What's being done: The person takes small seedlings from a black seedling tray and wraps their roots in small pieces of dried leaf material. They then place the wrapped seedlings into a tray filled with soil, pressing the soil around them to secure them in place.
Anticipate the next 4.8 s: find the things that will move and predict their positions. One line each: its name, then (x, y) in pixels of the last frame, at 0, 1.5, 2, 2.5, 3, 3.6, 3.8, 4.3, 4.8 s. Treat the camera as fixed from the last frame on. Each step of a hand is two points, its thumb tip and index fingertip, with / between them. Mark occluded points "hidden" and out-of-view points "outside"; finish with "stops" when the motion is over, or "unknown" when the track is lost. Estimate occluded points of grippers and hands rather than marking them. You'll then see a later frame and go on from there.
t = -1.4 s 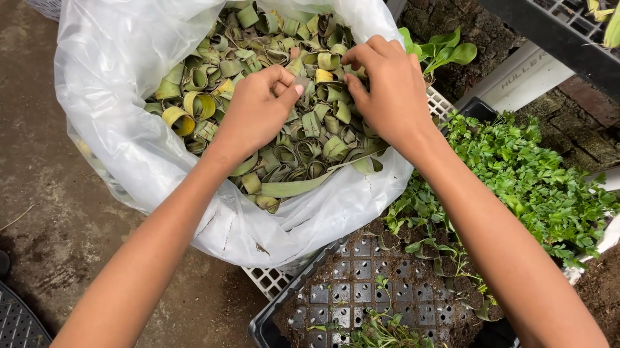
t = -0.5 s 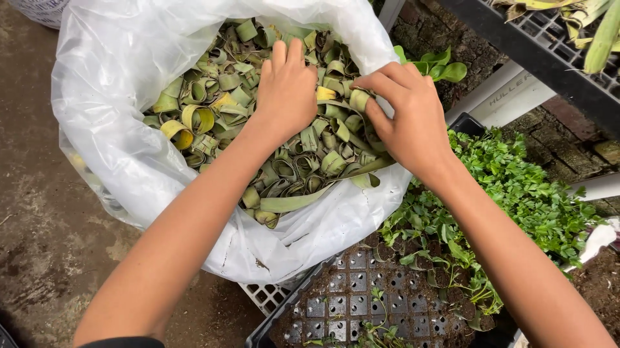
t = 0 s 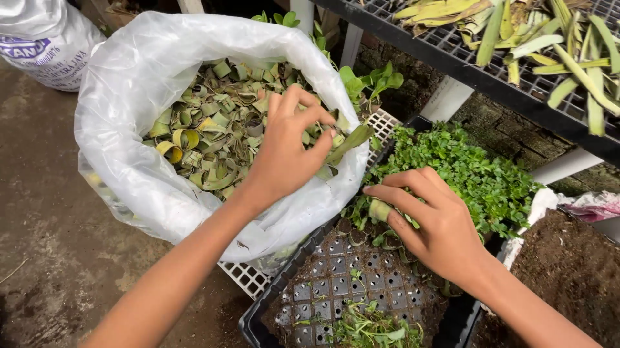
green rolled leaf ring pot: (380, 210) outside outside outside stops
pale green curled leaf piece: (335, 136) outside outside hidden hidden hidden hidden hidden hidden
small green seedling: hidden hidden hidden hidden hidden (394, 319) (394, 320) outside outside
left hand: (332, 129)/(332, 132) outside outside (305, 173)/(306, 171) (413, 330)/(411, 305) (399, 324)/(398, 323) (400, 325)/(399, 326) outside outside/(448, 340)
right hand: (384, 208)/(370, 190) outside outside outside outside outside outside outside outside

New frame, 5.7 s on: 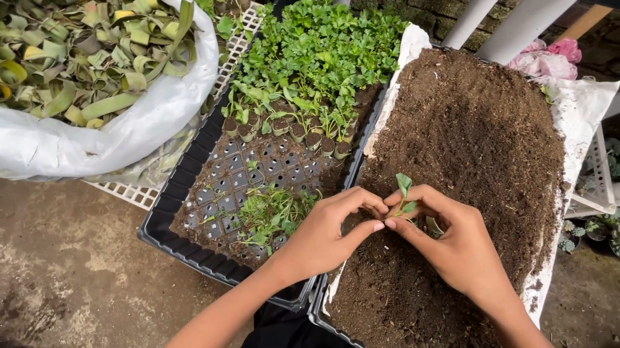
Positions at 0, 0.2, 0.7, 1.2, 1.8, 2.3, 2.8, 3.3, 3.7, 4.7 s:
small green seedling: (402, 199) (423, 207) (494, 208) (457, 207) (445, 211) (441, 210) (442, 210) stops
left hand: (383, 224)/(387, 215) (402, 229)/(404, 222) (470, 218)/(463, 212) (444, 215)/(447, 214) (438, 217)/(440, 215) (433, 221)/(438, 216) (432, 223)/(438, 215) (434, 224)/(440, 213) (438, 222)/(440, 213) (441, 217)/(441, 215)
right hand: (387, 224)/(386, 207) (409, 231)/(408, 212) (480, 225)/(482, 217) (488, 231)/(482, 213) (465, 243)/(461, 225) (452, 237)/(453, 212) (464, 244)/(476, 200) (458, 245)/(459, 215) (440, 249)/(447, 224) (432, 247)/(443, 232)

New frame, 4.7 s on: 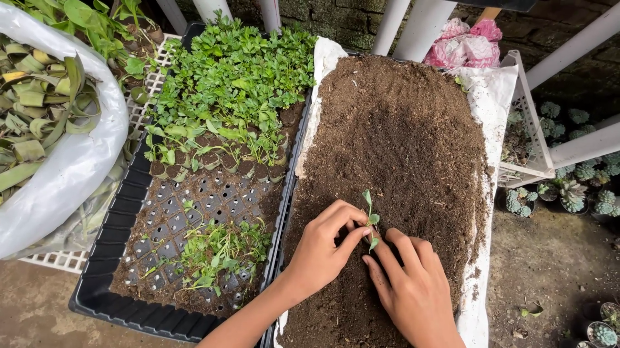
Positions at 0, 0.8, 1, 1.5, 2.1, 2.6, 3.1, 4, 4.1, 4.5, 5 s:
small green seedling: (371, 219) (372, 218) (375, 221) (375, 217) (366, 213) (375, 217) (383, 221) (375, 211) (376, 210) stops
left hand: (368, 230)/(368, 227) (366, 231)/(365, 229) (367, 235)/(370, 226) (373, 228)/(373, 227) (367, 228)/(373, 223) (370, 227)/(374, 221) (378, 233)/(378, 227) (373, 221)/(374, 226) (376, 219)/(378, 223) (376, 224)/(375, 223) (376, 224)/(374, 222)
right hand: (367, 259)/(376, 241) (372, 261)/(378, 242) (370, 259)/(377, 245) (370, 261)/(376, 240) (389, 249)/(385, 217) (400, 236)/(394, 224) (392, 245)/(382, 229) (381, 249)/(378, 226) (383, 252)/(378, 229) (384, 272)/(382, 245) (377, 263)/(374, 235)

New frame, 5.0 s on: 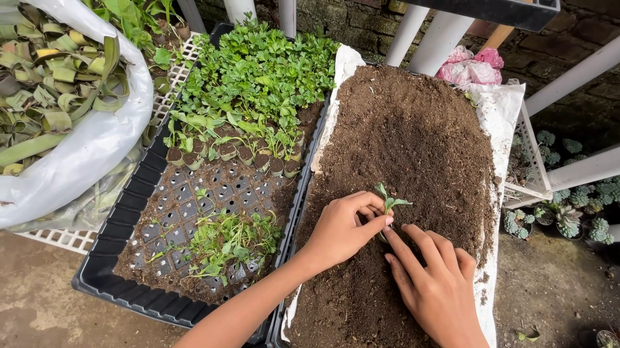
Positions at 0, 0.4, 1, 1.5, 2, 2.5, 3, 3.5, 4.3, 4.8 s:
small green seedling: (388, 202) (388, 202) (393, 206) (399, 209) stops
left hand: (392, 219)/(388, 218) (388, 221)/(386, 219) (387, 221)/(391, 208) (388, 221)/(393, 204) (380, 218)/(391, 205) (384, 222)/(393, 208) (383, 223)/(392, 207) (389, 226)/(393, 211) (388, 232)/(392, 211) (383, 230)/(392, 211)
right hand: (390, 259)/(389, 230) (389, 259)/(388, 230) (394, 259)/(392, 234) (410, 249)/(409, 231) (395, 245)/(394, 222) (385, 272)/(393, 237) (388, 262)/(394, 232) (411, 257)/(415, 230) (410, 245)/(406, 230) (397, 245)/(388, 228)

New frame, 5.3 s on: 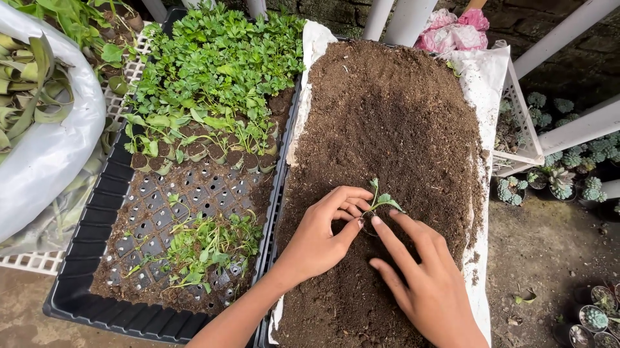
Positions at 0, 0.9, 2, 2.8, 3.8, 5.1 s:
left hand: (357, 221)/(373, 199) (360, 221)/(374, 200) (363, 216)/(375, 204) (351, 214)/(362, 196) (376, 240)/(372, 210) (376, 238)/(373, 211)
right hand: (372, 264)/(378, 221) (368, 262)/(370, 223) (369, 258)/(374, 222) (391, 246)/(393, 225) (384, 234)/(381, 216) (379, 258)/(380, 221)

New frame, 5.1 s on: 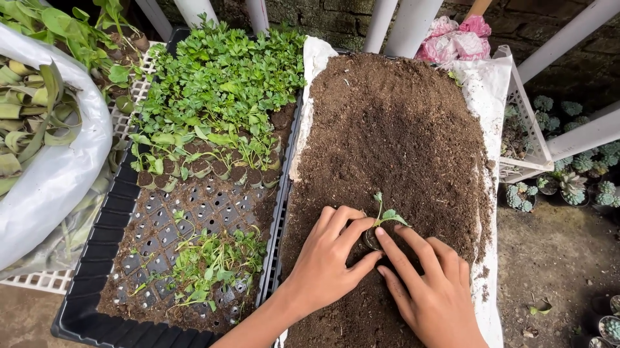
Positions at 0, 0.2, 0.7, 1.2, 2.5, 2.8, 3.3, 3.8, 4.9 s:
green rolled leaf ring pot: (374, 239) (375, 238) (371, 241) (371, 241) (373, 240) (367, 237) (285, 227) (189, 215) (197, 203)
small green seedling: (384, 214) (385, 215) (384, 216) (384, 216) (381, 214) (373, 210) (281, 198) (180, 192) (191, 183)
left hand: (379, 252)/(375, 224) (377, 252)/(378, 218) (353, 242)/(369, 237) (353, 241)/(369, 236) (353, 238)/(365, 224) (343, 226)/(355, 219) (281, 221)/(295, 218) (191, 203)/(204, 201) (186, 194)/(192, 189)
right hand: (383, 272)/(382, 234) (380, 275)/(381, 236) (374, 276)/(378, 238) (374, 276)/(376, 239) (368, 247)/(389, 232) (363, 245)/(383, 229) (287, 233)/(302, 214) (202, 232)/(210, 208) (207, 214)/(214, 210)

